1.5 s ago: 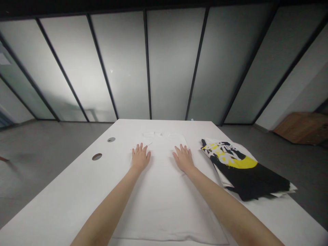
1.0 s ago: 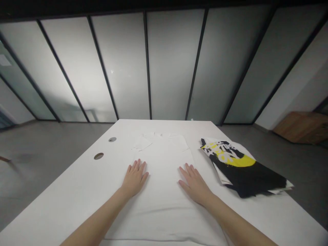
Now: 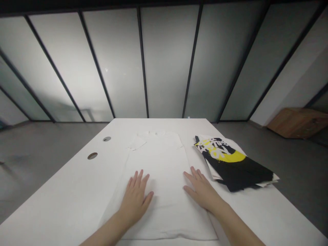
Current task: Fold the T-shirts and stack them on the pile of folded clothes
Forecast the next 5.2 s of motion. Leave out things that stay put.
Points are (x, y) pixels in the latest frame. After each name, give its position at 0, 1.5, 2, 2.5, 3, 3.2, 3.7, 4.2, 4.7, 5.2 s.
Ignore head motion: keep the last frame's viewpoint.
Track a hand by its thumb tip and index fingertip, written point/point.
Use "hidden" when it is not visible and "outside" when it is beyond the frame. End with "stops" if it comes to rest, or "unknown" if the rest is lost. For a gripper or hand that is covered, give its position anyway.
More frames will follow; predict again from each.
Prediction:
white T-shirt: (158, 176) (158, 177) (158, 177) (154, 177) (150, 178) (150, 179) (150, 178) stops
left hand: (149, 193)/(148, 177) (191, 174)/(189, 177) (189, 150)/(182, 147) (178, 141)/(178, 145) unknown
right hand: (186, 187)/(185, 173) (197, 199)/(202, 200) (197, 210)/(194, 198) (201, 214)/(191, 203) (173, 233)/(162, 221) (170, 236)/(161, 229) (167, 243)/(158, 239) outside/(154, 241) (159, 245)/outside (165, 218)/(160, 216)

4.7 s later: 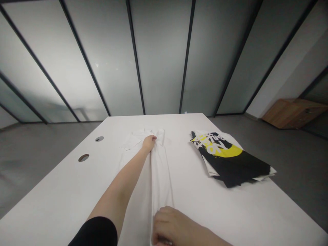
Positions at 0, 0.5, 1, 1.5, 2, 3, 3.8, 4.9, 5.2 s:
white T-shirt: (144, 176) (144, 176) (143, 175) (143, 176) (142, 178) (140, 178) (140, 178) (143, 178) (144, 169)
left hand: (154, 139)/(157, 139) (163, 139)/(161, 140) (162, 136)/(160, 138) (149, 150)/(148, 144) (153, 187)/(153, 182) (149, 185)/(153, 182) (154, 199)/(157, 185) (156, 201)/(154, 181) (156, 197)/(154, 178)
right hand: outside (159, 220)/(154, 219) outside/(153, 228) (156, 239)/(152, 237) (153, 243)/(146, 242) (156, 224)/(149, 224) outside/(153, 242) (152, 155)/(153, 147) (152, 148)/(153, 141)

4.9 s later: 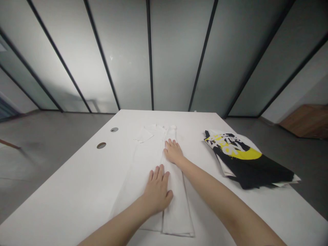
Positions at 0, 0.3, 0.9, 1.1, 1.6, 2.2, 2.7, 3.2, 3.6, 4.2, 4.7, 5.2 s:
white T-shirt: (156, 169) (157, 161) (158, 157) (156, 157) (156, 157) (156, 157) stops
left hand: (170, 192)/(168, 174) (170, 188)/(168, 171) (163, 174)/(161, 172) (161, 176)/(160, 180) (169, 183)/(168, 178) (170, 203)/(169, 197) (167, 199)/(165, 201) (168, 184)/(164, 187) (170, 207)/(166, 201) (168, 205)/(167, 203) (165, 193)/(166, 193) (165, 190)/(166, 189)
right hand: (165, 149)/(166, 142) (165, 142)/(166, 136) (167, 150)/(164, 144) (170, 174)/(167, 164) (177, 183)/(171, 180) (189, 193)/(187, 193) (195, 207)/(187, 202) (187, 190)/(185, 192) (187, 206)/(187, 202) (190, 206)/(185, 202) (187, 201)/(182, 196) (184, 193)/(181, 192)

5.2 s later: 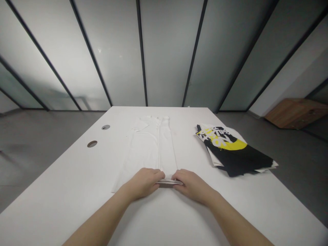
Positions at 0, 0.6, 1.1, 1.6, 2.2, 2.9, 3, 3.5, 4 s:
white T-shirt: (151, 150) (150, 151) (150, 152) (149, 153) (149, 153) (148, 159) stops
left hand: (158, 184)/(159, 183) (158, 186)/(157, 187) (161, 196)/(157, 196) (160, 199)/(153, 195) (163, 188)/(161, 188) (172, 199)/(169, 197) (173, 197)/(171, 196) (175, 191)/(173, 190) (176, 199)/(175, 175)
right hand: (177, 185)/(174, 184) (176, 182)/(177, 187) (172, 186)/(172, 189) (171, 196)/(169, 198) (169, 192)/(163, 191) (170, 181)/(162, 170) (170, 180)/(162, 170) (160, 166)/(157, 154) (159, 148)/(161, 138)

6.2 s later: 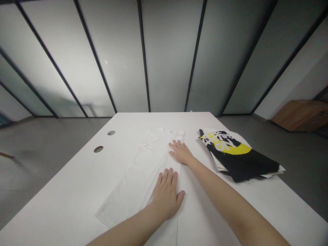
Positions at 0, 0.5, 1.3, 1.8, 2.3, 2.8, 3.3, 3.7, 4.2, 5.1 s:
white T-shirt: (153, 176) (151, 179) (149, 179) (148, 184) (150, 183) (151, 182) (150, 182) (150, 182) (150, 182) (157, 170)
left hand: (182, 192)/(176, 173) (181, 201)/(175, 178) (179, 165)/(178, 160) (180, 175)/(178, 165) (182, 175)/(178, 164) (182, 176)/(178, 164) (182, 176)/(177, 164) (182, 176)/(176, 162) (180, 175)/(175, 163) (174, 181)/(168, 167)
right hand: (170, 152)/(169, 144) (175, 149)/(171, 148) (175, 147)/(173, 143) (174, 148)/(175, 141) (175, 139)/(178, 134) (184, 134)/(184, 132) (171, 141)/(175, 136) (175, 136)/(176, 132) (173, 146)/(174, 141) (173, 138)/(174, 134)

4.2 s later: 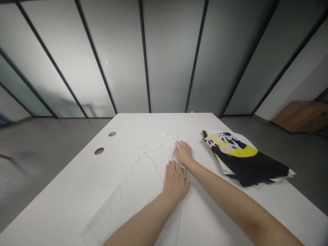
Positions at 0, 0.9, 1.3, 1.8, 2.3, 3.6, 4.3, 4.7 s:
white T-shirt: (153, 186) (160, 173) (163, 171) (167, 173) (174, 171) (173, 168) (173, 168) (174, 173)
left hand: (184, 178)/(179, 165) (179, 186)/(172, 170) (166, 185)/(161, 170) (176, 198)/(171, 178) (168, 187)/(167, 176) (172, 193)/(167, 176) (171, 193)/(163, 172) (174, 195)/(170, 179)
right hand: (176, 148)/(177, 142) (176, 140)/(176, 135) (176, 137)/(175, 136) (169, 164)/(174, 153) (176, 162)/(178, 150) (170, 139)/(173, 133) (181, 182)/(182, 167) (190, 192)/(186, 173)

